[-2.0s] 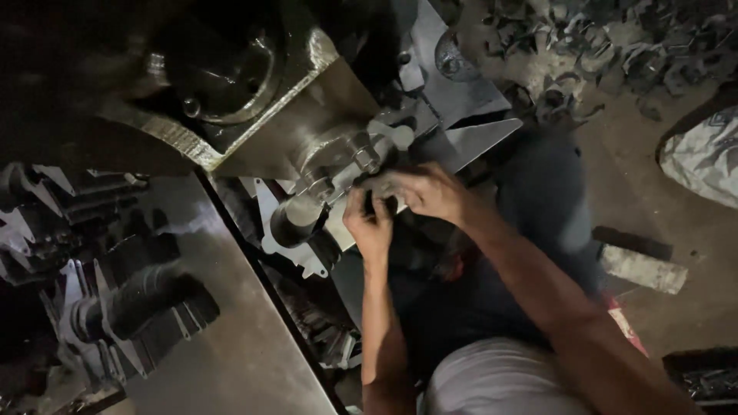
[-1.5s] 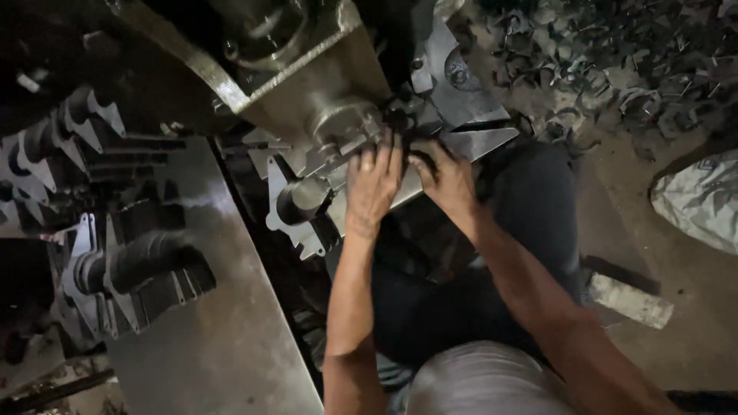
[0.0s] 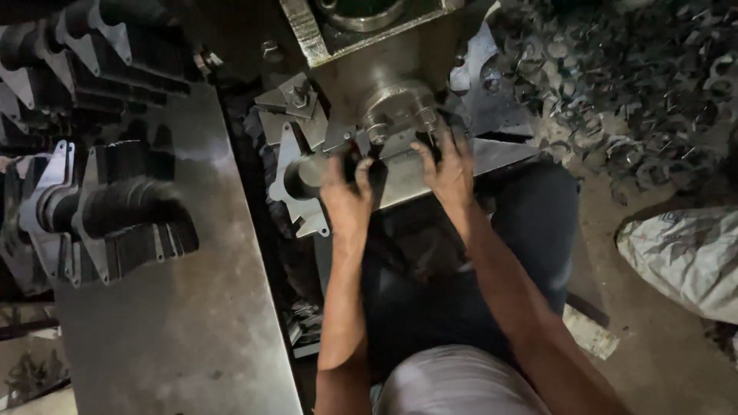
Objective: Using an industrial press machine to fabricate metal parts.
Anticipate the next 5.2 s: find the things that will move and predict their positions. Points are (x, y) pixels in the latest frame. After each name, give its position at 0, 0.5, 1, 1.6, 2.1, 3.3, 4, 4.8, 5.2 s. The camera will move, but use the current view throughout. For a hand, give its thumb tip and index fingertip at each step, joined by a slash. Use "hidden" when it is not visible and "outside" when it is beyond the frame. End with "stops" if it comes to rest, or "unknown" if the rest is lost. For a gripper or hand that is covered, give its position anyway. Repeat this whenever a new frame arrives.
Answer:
flat arched metal bracket plate: (395, 146) (474, 103) hidden hidden hidden hidden hidden hidden hidden
flat arched metal bracket plate: (283, 188) (276, 184) (356, 177) (344, 160) (337, 160) (403, 128) (403, 140) (374, 123) (385, 144)
left hand: (357, 163)/(343, 151) (266, 183)/(246, 193) (359, 185)/(361, 190) (357, 183)/(362, 192) (353, 190)/(343, 183) (368, 172)/(367, 166) (393, 178)/(392, 160) (350, 169)/(345, 164) (351, 165)/(349, 163)
right hand: (419, 140)/(431, 122) (512, 115)/(512, 117) (410, 187)/(406, 203) (382, 170)/(383, 190) (392, 156)/(395, 180) (399, 173)/(393, 156) (401, 154)/(414, 122) (416, 150)/(408, 131) (420, 147)/(421, 137)

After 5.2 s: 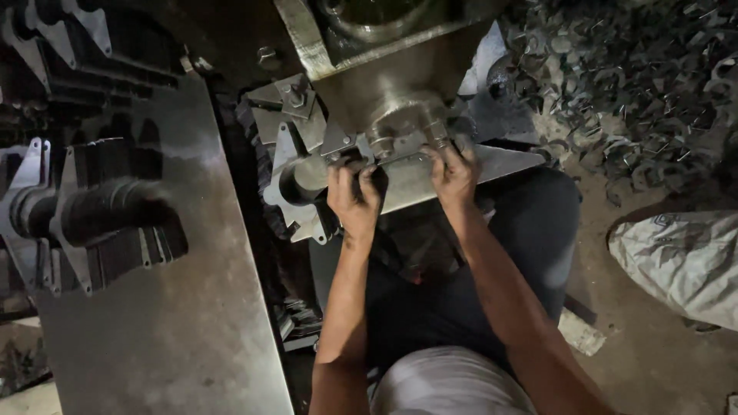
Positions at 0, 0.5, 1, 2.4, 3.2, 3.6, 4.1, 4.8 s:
flat arched metal bracket plate: (277, 193) (278, 186) (337, 193) (381, 161) (399, 143) (402, 135) (371, 134) (382, 153)
left hand: (363, 166)/(362, 164) (271, 193)/(250, 189) (333, 184)/(320, 177) (358, 174)/(356, 156) (369, 187)/(373, 183) (378, 181)/(384, 159) (361, 177)/(325, 157) (345, 173)/(342, 168)
right hand: (434, 149)/(434, 139) (426, 150)/(436, 137) (443, 180)/(429, 181) (423, 156)/(412, 146) (385, 188)/(377, 179) (409, 160)/(424, 136) (410, 167)/(404, 142) (413, 150)/(415, 141)

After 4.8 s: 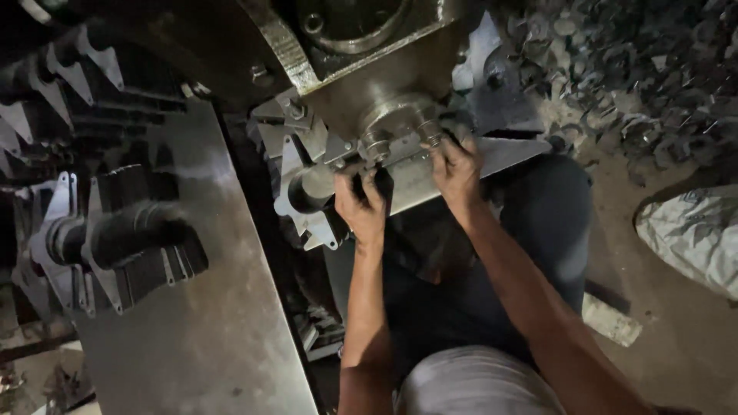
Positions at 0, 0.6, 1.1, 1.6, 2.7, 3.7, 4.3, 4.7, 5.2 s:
flat arched metal bracket plate: (401, 150) (470, 109) hidden hidden hidden hidden hidden hidden hidden
flat arched metal bracket plate: (287, 203) (293, 201) (374, 182) (364, 168) (384, 167) (394, 160) (378, 132) (392, 143) (395, 137)
left hand: (366, 173)/(362, 169) (285, 196)/(269, 212) (373, 182)/(370, 186) (368, 183)/(370, 186) (364, 179)/(360, 172) (393, 190)/(383, 181) (365, 166)/(328, 151) (361, 164)/(355, 162) (360, 161)/(354, 158)
right hand: (431, 145)/(433, 135) (491, 113)/(497, 106) (410, 192)/(415, 197) (402, 177)/(398, 193) (381, 215)/(365, 196) (398, 171)/(418, 125) (417, 167)/(407, 142) (424, 144)/(420, 129) (428, 140)/(421, 130)

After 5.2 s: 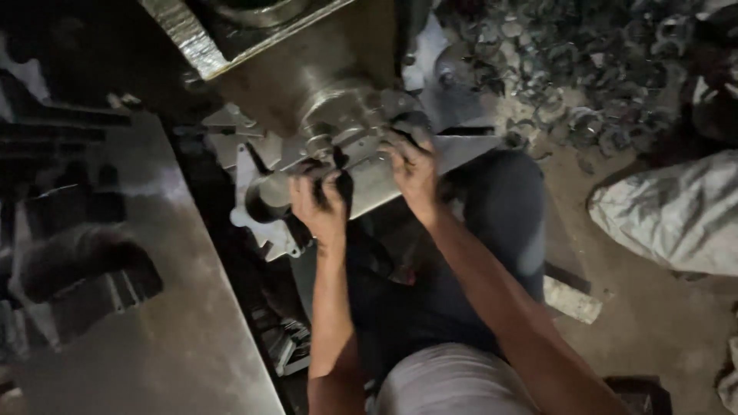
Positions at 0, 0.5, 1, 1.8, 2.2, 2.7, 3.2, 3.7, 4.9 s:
flat arched metal bracket plate: (357, 148) (365, 135) hidden hidden hidden hidden hidden hidden hidden
flat arched metal bracket plate: (246, 213) (268, 195) (281, 205) (317, 181) (344, 178) (338, 179) (372, 136) (367, 136) (348, 160)
left hand: (328, 176)/(321, 173) (254, 207)/(240, 205) (271, 206)/(246, 202) (328, 188)/(328, 192) (343, 201)/(320, 191) (326, 174)/(324, 166) (348, 191)/(349, 184) (359, 170)/(359, 147) (321, 184)/(317, 182)
right hand: (392, 146)/(384, 138) (397, 143)/(405, 123) (483, 118)/(489, 135) (365, 186)/(369, 204) (408, 154)/(380, 170) (387, 175)/(374, 181) (376, 186)/(365, 172) (379, 159)/(387, 138) (382, 151)/(384, 141)

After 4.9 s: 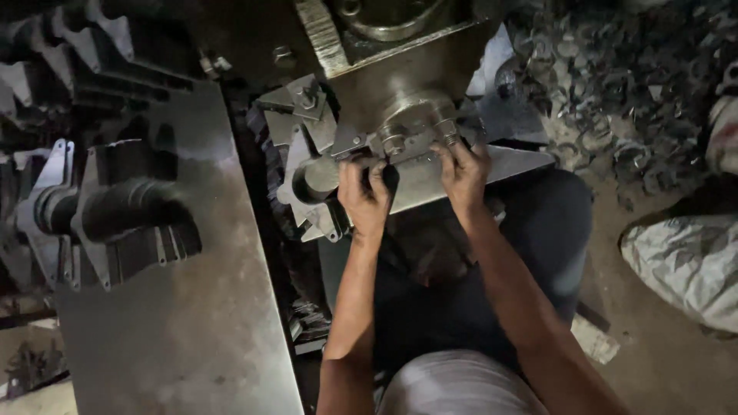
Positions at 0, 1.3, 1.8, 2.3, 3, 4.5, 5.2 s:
flat arched metal bracket plate: (291, 193) (361, 158) (355, 157) (389, 157) (410, 130) (405, 149) (479, 126)
left hand: (375, 165)/(372, 162) (359, 166)/(363, 175) (364, 190)/(355, 183) (359, 160)/(357, 150) (382, 183)/(382, 177) (363, 173)/(365, 171) (274, 185)/(262, 198)
right hand: (439, 145)/(443, 136) (389, 174)/(391, 191) (393, 159)/(382, 173) (425, 145)/(407, 137) (401, 177)/(392, 165) (440, 156)/(439, 143) (482, 123)/(488, 126)

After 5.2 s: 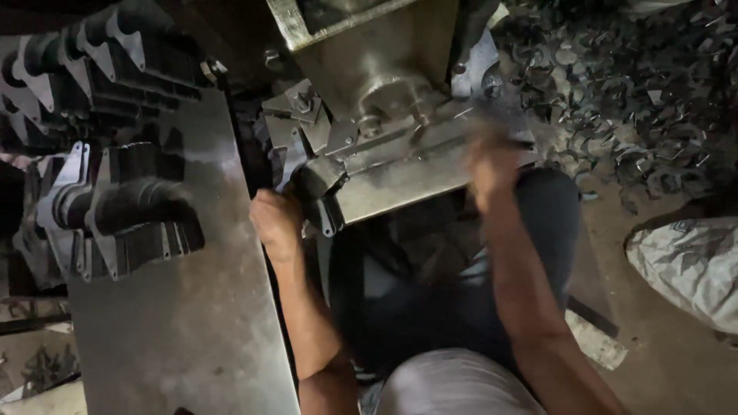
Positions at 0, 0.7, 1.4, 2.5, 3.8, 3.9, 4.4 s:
flat arched metal bracket plate: (295, 190) (353, 157) (366, 174) (421, 136) (377, 127) (376, 138) (425, 137)
left hand: (286, 187)/(275, 200) (351, 162)/(356, 174) (366, 191)/(353, 183) (390, 178)/(392, 170) (373, 169)/(345, 148) (369, 177)/(341, 161) (413, 163)/(403, 153)
right hand: (487, 119)/(494, 122) (389, 178)/(386, 192) (415, 153)/(391, 175) (416, 177)/(406, 165) (421, 164)/(428, 144) (426, 164)/(427, 150) (364, 178)/(358, 165)

